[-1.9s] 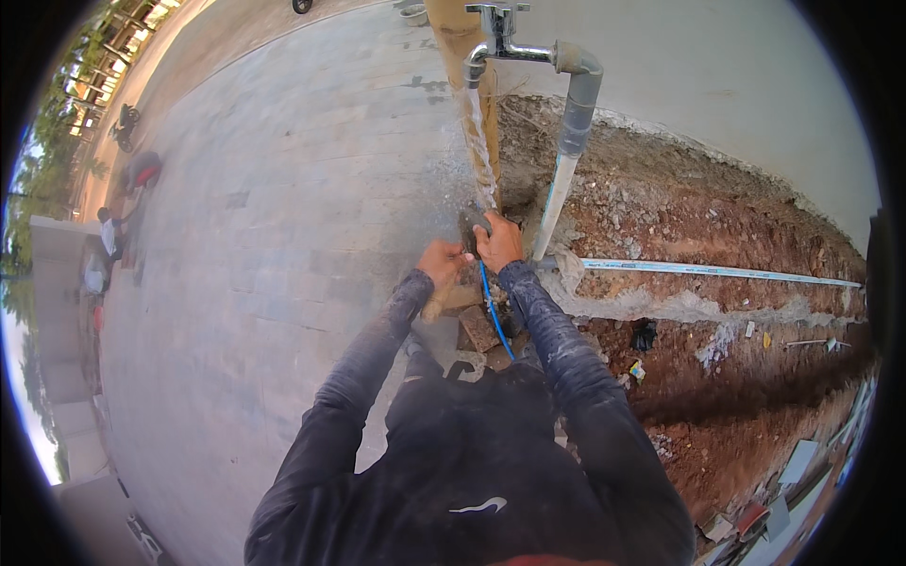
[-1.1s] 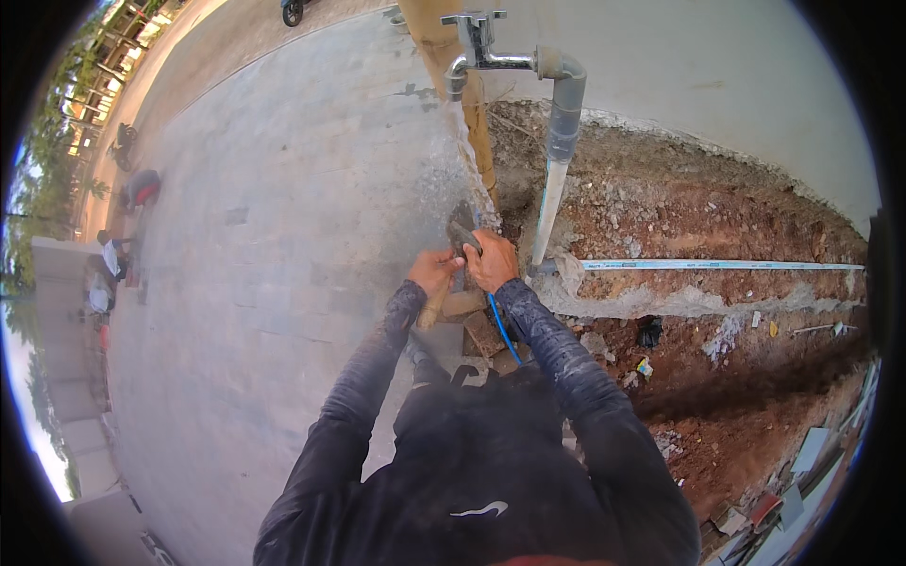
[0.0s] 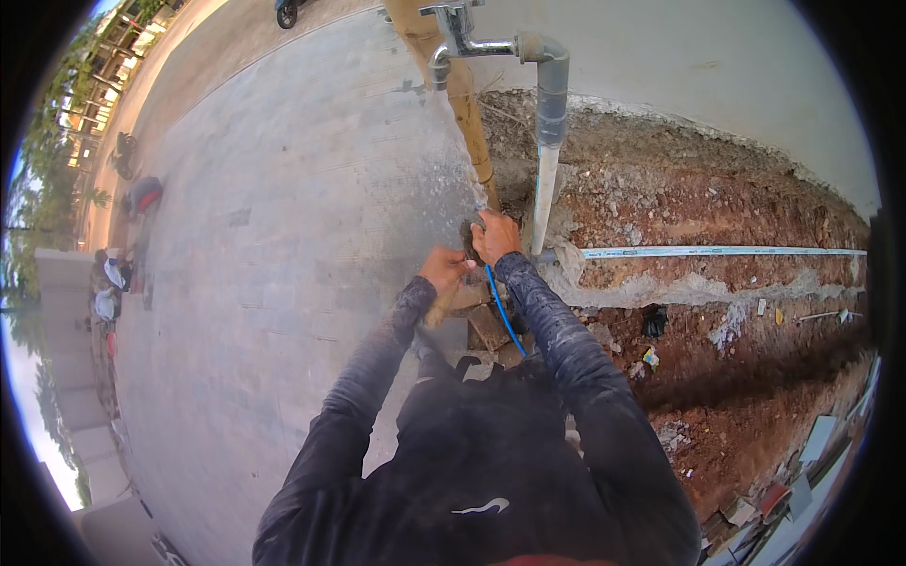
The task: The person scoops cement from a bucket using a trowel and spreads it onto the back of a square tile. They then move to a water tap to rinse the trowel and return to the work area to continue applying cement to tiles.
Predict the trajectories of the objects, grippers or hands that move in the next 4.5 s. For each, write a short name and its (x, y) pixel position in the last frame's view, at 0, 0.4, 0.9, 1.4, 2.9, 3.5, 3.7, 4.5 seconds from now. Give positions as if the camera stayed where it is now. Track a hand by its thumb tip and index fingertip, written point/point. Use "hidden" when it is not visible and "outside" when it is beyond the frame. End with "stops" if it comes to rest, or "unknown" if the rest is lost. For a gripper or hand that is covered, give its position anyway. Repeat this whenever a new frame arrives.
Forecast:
wooden-handled trowel: (462, 256) (454, 257) (456, 256) (449, 250) (438, 233) (437, 235) (447, 235) (440, 232)
small gray tile shard: (477, 222) (465, 243) (488, 214) (464, 227) (454, 216) (449, 222) (466, 205) (454, 214)
left hand: (470, 263)/(464, 274) (463, 260)/(460, 270) (464, 253)/(459, 268) (461, 255)/(457, 266) (447, 233)/(444, 248) (451, 231)/(446, 245) (458, 232)/(454, 246) (453, 234)/(445, 247)
right hand: (471, 230)/(479, 223) (466, 248)/(473, 236) (480, 217)/(490, 206) (467, 228)/(476, 218) (466, 222)/(471, 217) (462, 222)/(465, 214) (469, 215)/(472, 205) (465, 220)/(468, 213)

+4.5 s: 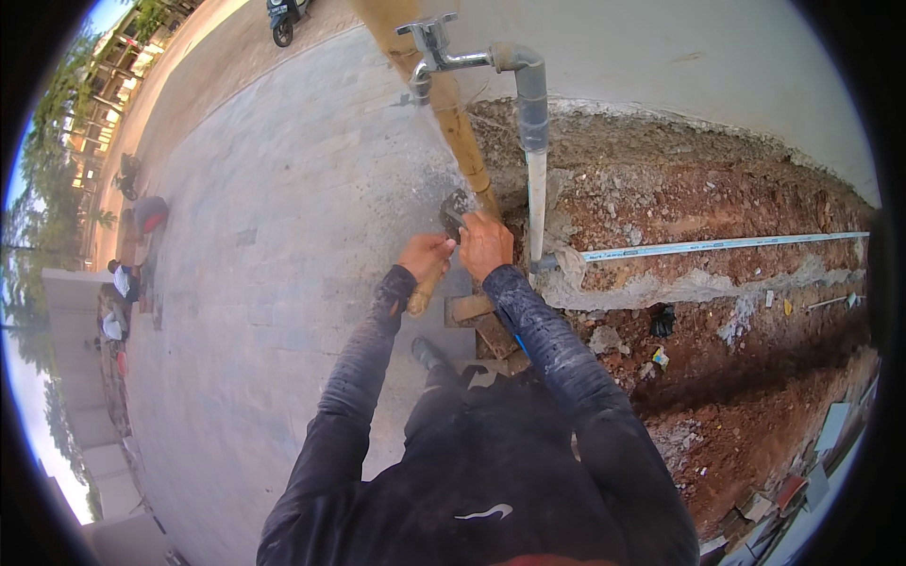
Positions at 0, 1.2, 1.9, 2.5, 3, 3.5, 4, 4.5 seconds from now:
wooden-handled trowel: (444, 241) (440, 245) (441, 237) (437, 229) (444, 229) (449, 221) stops
small gray tile shard: (457, 222) (453, 229) (452, 224) (443, 218) (457, 214) (467, 205) (471, 200) (469, 208)
left hand: (457, 242)/(450, 255) (452, 245)/(447, 260) (453, 236)/(452, 251) (448, 228)/(445, 241) (457, 231)/(455, 244) (455, 223)/(460, 231) (470, 233)/(475, 224) (472, 233)/(473, 234)
right hand: (468, 228)/(471, 221) (465, 234)/(470, 233) (465, 223)/(470, 225) (461, 221)/(464, 217) (472, 219)/(474, 207) (469, 216)/(473, 204) (475, 206)/(479, 192) (476, 214)/(479, 200)

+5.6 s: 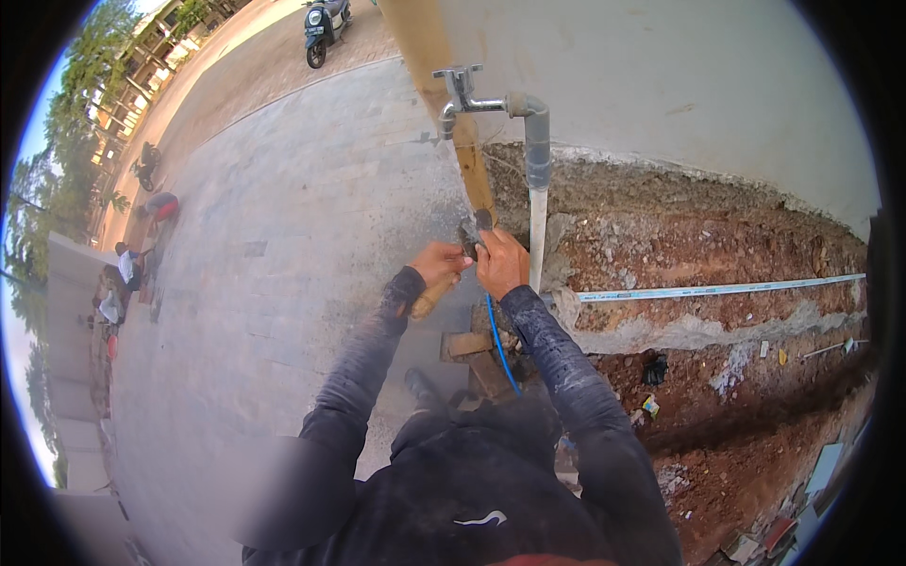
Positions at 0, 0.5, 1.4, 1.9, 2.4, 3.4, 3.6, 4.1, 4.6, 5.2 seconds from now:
wooden-handled trowel: (459, 255) (458, 246) (451, 236) (440, 240) (444, 254) (444, 253) (443, 254) (445, 252) (445, 263) (455, 264)
small gray tile shard: (481, 224) (475, 227) (473, 204) (478, 204) (476, 227) (468, 238) (467, 247) (473, 224) (456, 255) (473, 245)
left hand: (468, 259)/(465, 266) (473, 250)/(462, 260) (467, 240)/(457, 250) (449, 249)/(444, 254) (450, 258)/(442, 266) (454, 259)/(450, 268) (452, 257)/(448, 266) (452, 255)/(447, 266) (455, 261)/(453, 274) (467, 256)/(461, 274)
right hand: (480, 249)/(480, 238) (484, 244)/(487, 243) (480, 211)/(481, 198) (482, 219)/(487, 206) (475, 238)/(479, 228) (480, 252)/(480, 239) (477, 254)/(478, 244) (480, 238)/(482, 226) (469, 263)/(471, 254) (480, 257)/(481, 251)

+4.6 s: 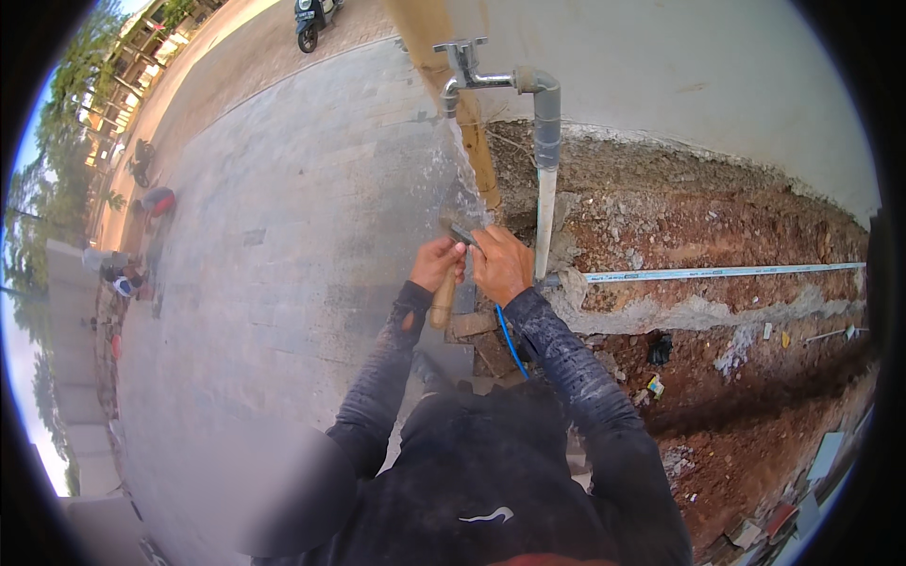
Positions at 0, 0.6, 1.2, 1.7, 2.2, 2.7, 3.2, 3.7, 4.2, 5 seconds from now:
wooden-handled trowel: (453, 243) (464, 244) (465, 229) (454, 235) (460, 280) (450, 311) (458, 333) (557, 328) (608, 353) (681, 387)
small gray tile shard: (463, 235) (480, 224) (488, 204) (511, 232) (608, 279) (648, 212) stops
left hand: (463, 241)/(461, 255) (475, 236)/(469, 254) (483, 219)/(472, 237) (455, 253)/(450, 252) (463, 297)/(456, 292) (465, 313)/(459, 309) (468, 340)/(465, 341) (576, 321)/(571, 314) (465, 353)/(455, 350) (454, 342)/(465, 366)
right hand: (478, 244)/(480, 235) (490, 238)/(490, 231) (498, 221)/(498, 215) (502, 246)/(503, 231) (591, 283)/(599, 270) (461, 46)/(458, 24) (484, 73)/(507, 21) (549, 357)/(549, 348) (640, 394)/(646, 395) (663, 383)/(662, 385)

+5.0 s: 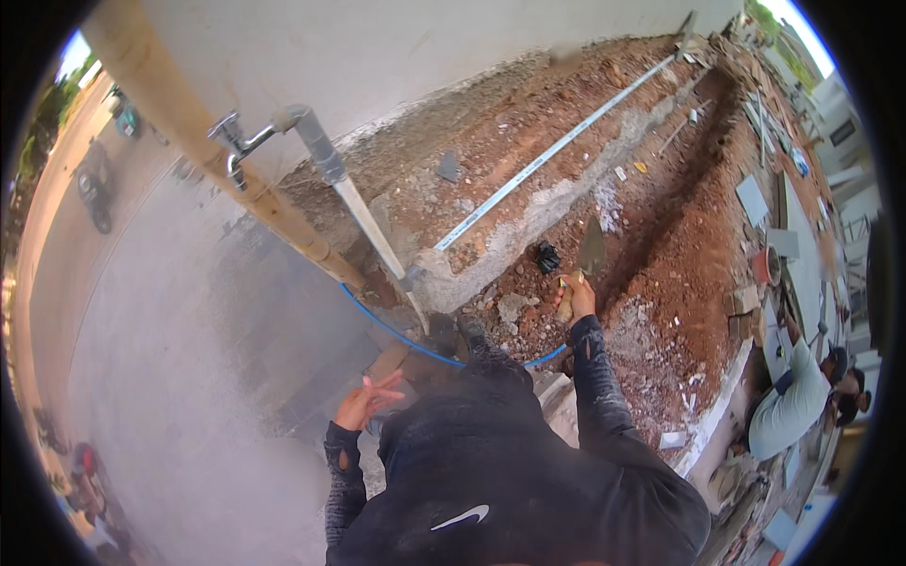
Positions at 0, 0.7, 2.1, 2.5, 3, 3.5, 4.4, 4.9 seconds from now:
wooden-handled trowel: (585, 269) (625, 272) (682, 193) (729, 213) (739, 240) (776, 271) stops
left hand: (380, 380)/(405, 393) (432, 367)/(403, 371) (686, 161)/(685, 179) (698, 188)/(694, 183) (641, 176)/(632, 173) (700, 168)/(695, 170) (704, 182)/(697, 181) (692, 166)/(689, 166)
right hand: (568, 277)/(569, 280) (621, 290)/(633, 286) (691, 199)/(688, 208) (736, 211)/(730, 204) (739, 231)/(737, 234) (777, 255)/(773, 264) (708, 189)/(694, 190) (689, 178)/(685, 180)

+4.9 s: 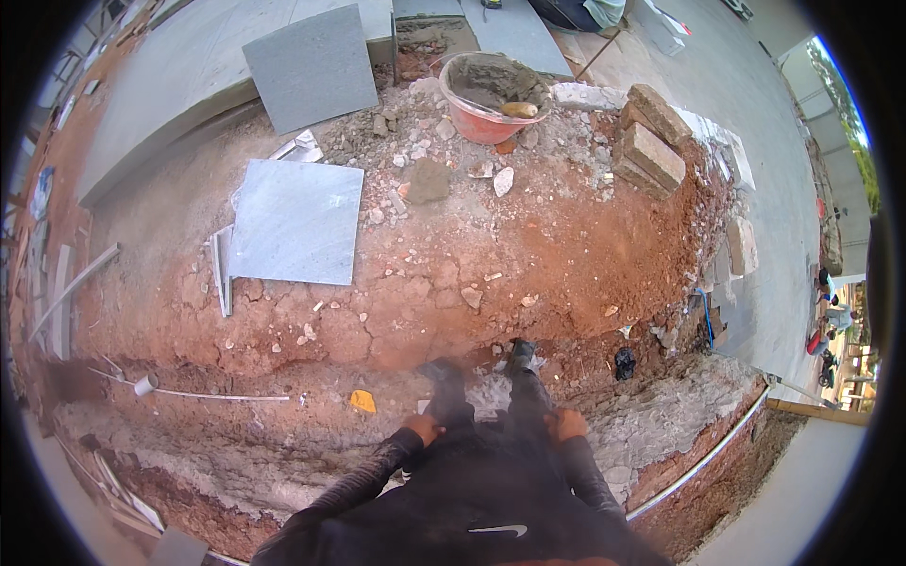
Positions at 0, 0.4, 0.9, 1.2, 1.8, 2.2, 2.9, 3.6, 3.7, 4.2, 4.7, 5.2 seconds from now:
left hand: (448, 428)/(439, 427) (455, 423)/(444, 423) (406, 370)/(405, 365) (329, 387)/(327, 380) (242, 259)/(225, 257) (258, 254)/(239, 255) (254, 289)/(231, 282) (224, 172)/(215, 173) (241, 141)/(233, 141) (313, 107)/(310, 97) (309, 108)/(306, 100) (296, 116)/(293, 105)
right hand: (544, 414)/(554, 412) (669, 338)/(669, 350) (713, 182)/(707, 200) (445, 126)/(454, 138) (440, 185)/(449, 181) (436, 162)/(444, 164) (342, 159)/(346, 164) (392, 118)/(388, 126) (403, 86)/(399, 93) (317, 140)/(322, 148) (316, 141)/(322, 144) (323, 147)/(329, 147)

